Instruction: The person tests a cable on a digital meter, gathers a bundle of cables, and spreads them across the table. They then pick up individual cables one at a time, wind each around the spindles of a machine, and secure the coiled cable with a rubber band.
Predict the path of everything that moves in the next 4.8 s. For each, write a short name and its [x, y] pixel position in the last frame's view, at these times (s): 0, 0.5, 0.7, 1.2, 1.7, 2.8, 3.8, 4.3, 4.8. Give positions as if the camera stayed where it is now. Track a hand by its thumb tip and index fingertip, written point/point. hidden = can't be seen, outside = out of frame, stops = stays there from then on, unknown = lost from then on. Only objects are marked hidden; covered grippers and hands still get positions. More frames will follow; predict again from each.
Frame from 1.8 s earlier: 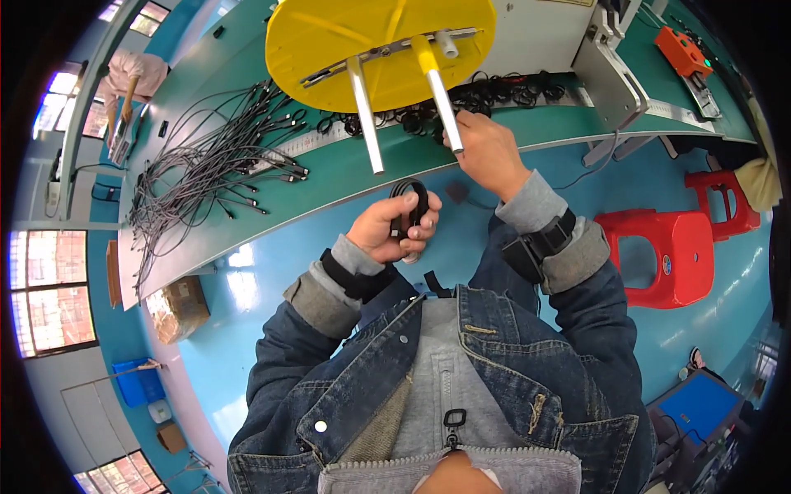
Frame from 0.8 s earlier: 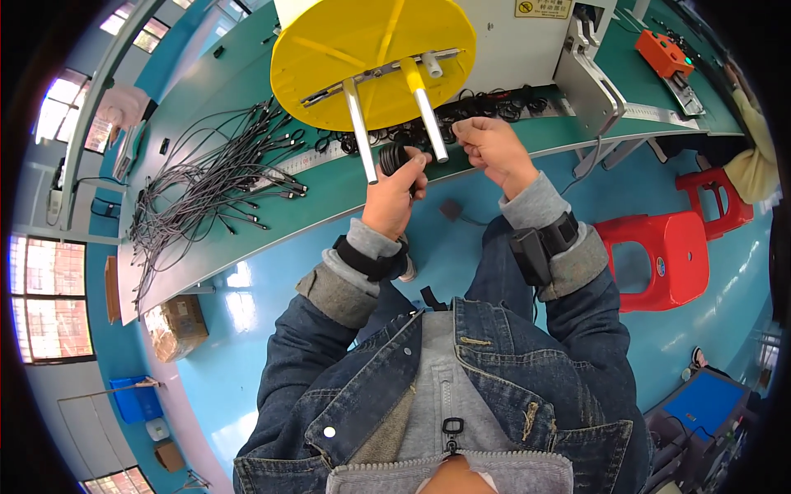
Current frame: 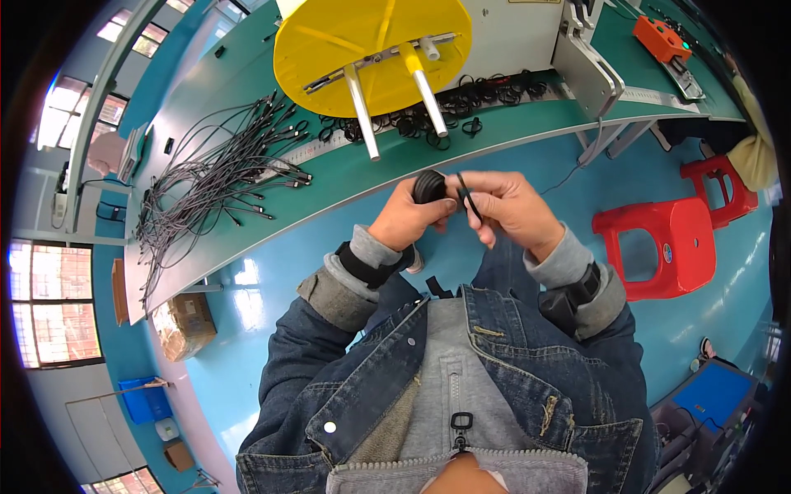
black cable: [429, 189] [428, 203] [428, 219] [444, 213] [447, 216] [434, 234] [187, 139] [165, 147] [165, 147]
black cable: hidden hidden hidden hidden hidden hidden hidden [214, 170] [247, 241]
black rubber band: [468, 200] [446, 220] hidden hidden hidden hidden hidden hidden hidden
left hand: [454, 203]/[453, 197] [443, 226]/[456, 211] [426, 202]/[458, 215] [426, 217]/[436, 221] [437, 224]/[430, 218] [430, 226]/[445, 230] [192, 168]/[197, 171] [228, 169]/[226, 167] [349, 232]/[347, 217]
right hand: [469, 203]/[455, 197] [449, 240]/[441, 220] [470, 196]/[468, 185] [465, 201]/[463, 194] [461, 209]/[460, 198] [439, 203]/[440, 215] [462, 244]/[470, 246] [464, 248]/[470, 248] [417, 220]/[401, 191]

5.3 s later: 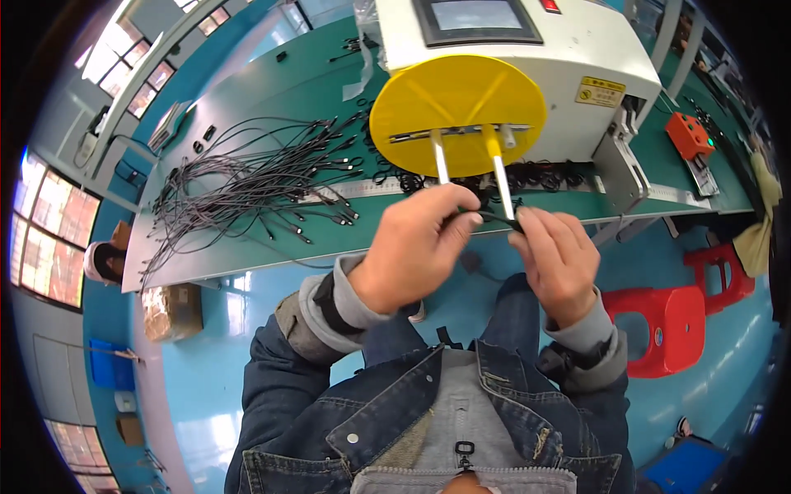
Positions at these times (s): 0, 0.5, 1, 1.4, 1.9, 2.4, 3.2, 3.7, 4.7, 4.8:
black cable: [476, 214] [467, 167] [467, 146] [451, 148] [450, 158] [472, 163] [482, 171] [487, 189] [464, 278] [463, 279]
left hand: [478, 224]/[480, 205] [451, 179]/[450, 169] [450, 156]/[451, 146] [438, 158]/[437, 145] [428, 174]/[427, 155] [445, 200]/[445, 166] [462, 184]/[454, 138] [483, 205]/[473, 181] [466, 258]/[469, 274] [466, 260]/[468, 275]
right hand: [525, 232]/[529, 210] [523, 188]/[528, 178] [506, 160]/[515, 169] [531, 225]/[542, 231] [514, 261]/[519, 264] [514, 258]/[520, 261] [478, 196]/[517, 133] [473, 207]/[506, 170] [480, 264]/[485, 252] [479, 263]/[484, 251]

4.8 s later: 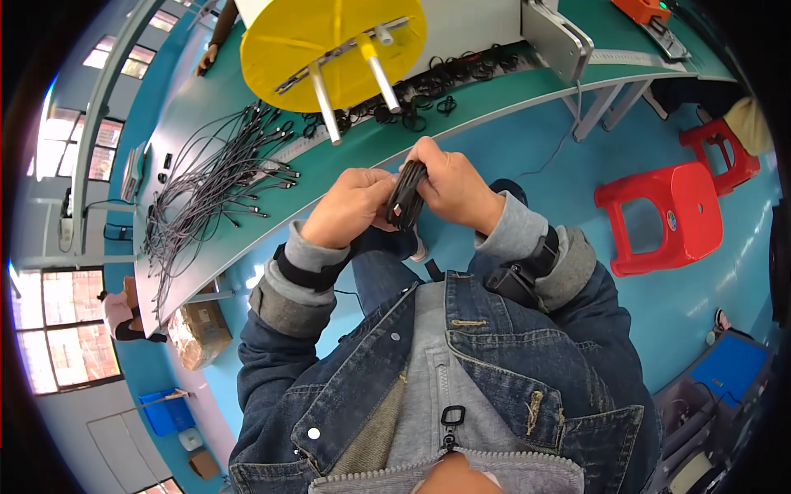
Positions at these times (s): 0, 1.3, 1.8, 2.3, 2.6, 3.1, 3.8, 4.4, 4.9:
black cable: [405, 195] [415, 206] [415, 217] [419, 211] [414, 214] [415, 227] [418, 201] [411, 202] [410, 224]
left hand: [397, 174]/[411, 190] [430, 207]/[430, 227] [430, 240]/[426, 232] [429, 235]/[423, 240] [417, 223]/[420, 234] [423, 235]/[423, 246] [400, 214]/[413, 217] [402, 215]/[397, 211] [429, 246]/[423, 239]
right hand: [419, 175]/[417, 160] [418, 204]/[417, 192] [422, 218]/[413, 203] [421, 210]/[421, 198] [418, 212]/[419, 201] [422, 221]/[419, 210] [435, 191]/[430, 185] [429, 199]/[426, 191] [416, 220]/[420, 210]

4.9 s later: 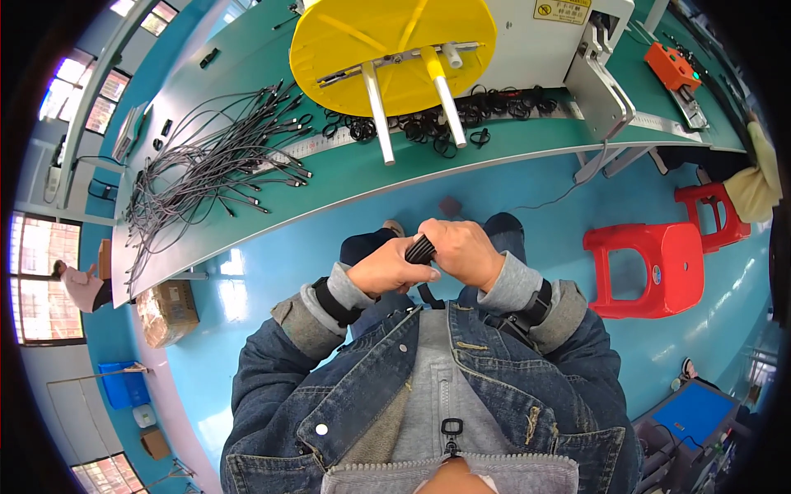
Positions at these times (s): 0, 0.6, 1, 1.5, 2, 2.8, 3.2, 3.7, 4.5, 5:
black cable: [420, 251] [405, 227] [395, 210] [409, 203] [417, 213] [432, 220] [431, 235] [434, 247] [163, 102] [173, 109]
black rubber band: hidden hidden [455, 135] [427, 210] [443, 245] [426, 220] hidden hidden hidden hidden
left hand: [437, 276]/[430, 268] [424, 244]/[423, 244] [391, 205]/[408, 212] [427, 214]/[426, 212] [432, 236]/[430, 231] [443, 241]/[427, 194] [438, 247]/[429, 210] [442, 263]/[440, 243] [177, 135]/[189, 135] [240, 194]/[241, 186]
right hand: [426, 247]/[432, 237] [445, 193]/[438, 174] [459, 141]/[459, 137] [432, 203]/[433, 213] [448, 244]/[440, 248] [426, 266]/[431, 209] [432, 275]/[448, 245] [414, 254]/[438, 239] [456, 247]/[461, 251] [451, 251]/[457, 252]

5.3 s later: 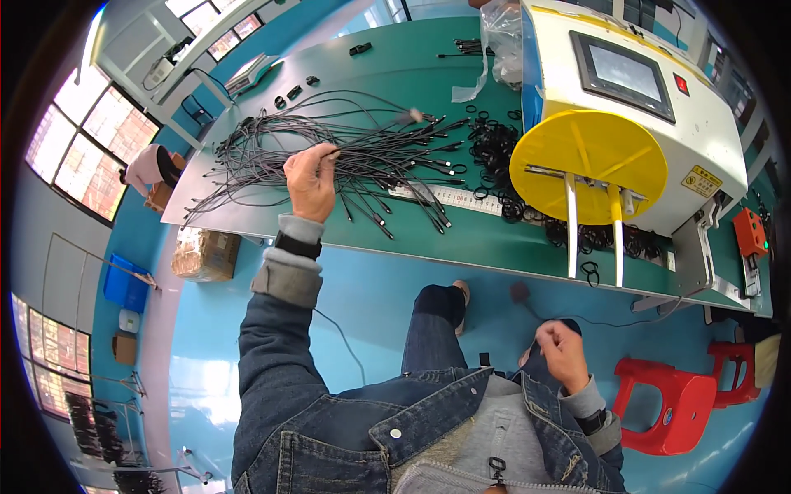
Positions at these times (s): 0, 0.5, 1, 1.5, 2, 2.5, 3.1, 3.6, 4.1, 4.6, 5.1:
black cable: [334, 152] [519, 318] [580, 261] [580, 195] [569, 189] [583, 210] [588, 230] [603, 229] [594, 229] [597, 239] [579, 302]
left hand: [335, 162]/[334, 153] [505, 319]/[518, 308] [569, 257]/[578, 241] [563, 196]/[561, 190] [551, 198]/[554, 185] [554, 213]/[558, 191] [555, 242]/[567, 212] [596, 247]/[608, 205] [592, 247]/[587, 195] [595, 255]/[597, 226] [576, 324]/[582, 299]
right hand: [537, 338]/[536, 337] [596, 338]/[609, 316] [612, 262]/[626, 248] [606, 212]/[615, 209] [619, 274]/[623, 273] [588, 304]/[588, 302] [591, 297]/[590, 297] [592, 246]/[618, 223] [582, 244]/[612, 206] [583, 244]/[601, 232] [566, 305]/[586, 291]

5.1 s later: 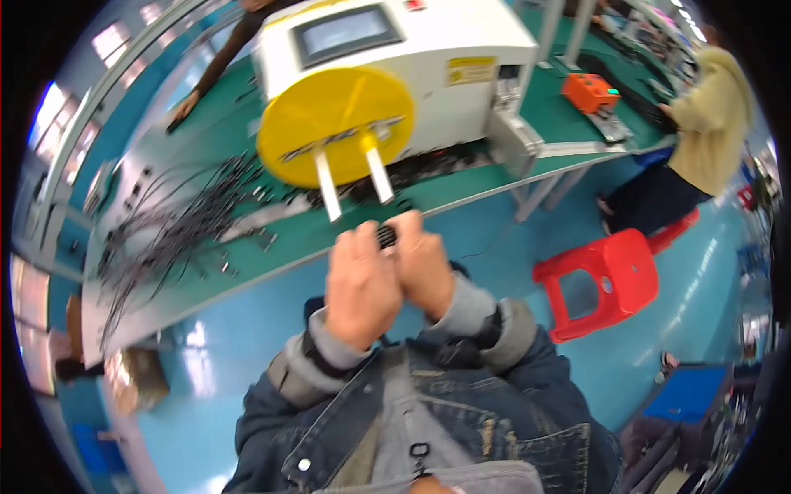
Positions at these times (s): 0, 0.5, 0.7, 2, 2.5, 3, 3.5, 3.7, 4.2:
black cable: [386, 236] [371, 284] [378, 272] [385, 278] [356, 245] [344, 244] [385, 270] [379, 274] [378, 271]
black rubber band: hidden [402, 204] [402, 204] [402, 204] [407, 208] [382, 247] [383, 258] hidden hidden
left hand: [389, 255]/[381, 231] [372, 249]/[391, 280] [398, 259]/[395, 290] [400, 307]/[397, 298] [385, 259]/[379, 249] [373, 254]/[369, 246] [400, 293]/[395, 282] [395, 292]/[390, 268] [401, 303]/[396, 279]
right hand: [380, 246]/[392, 224] [381, 267]/[385, 255] [384, 271]/[392, 259] [397, 283]/[391, 260] [409, 218]/[411, 219] [395, 246]/[386, 253] [395, 284]/[375, 248] [385, 289]/[369, 256] [360, 265]/[378, 259]

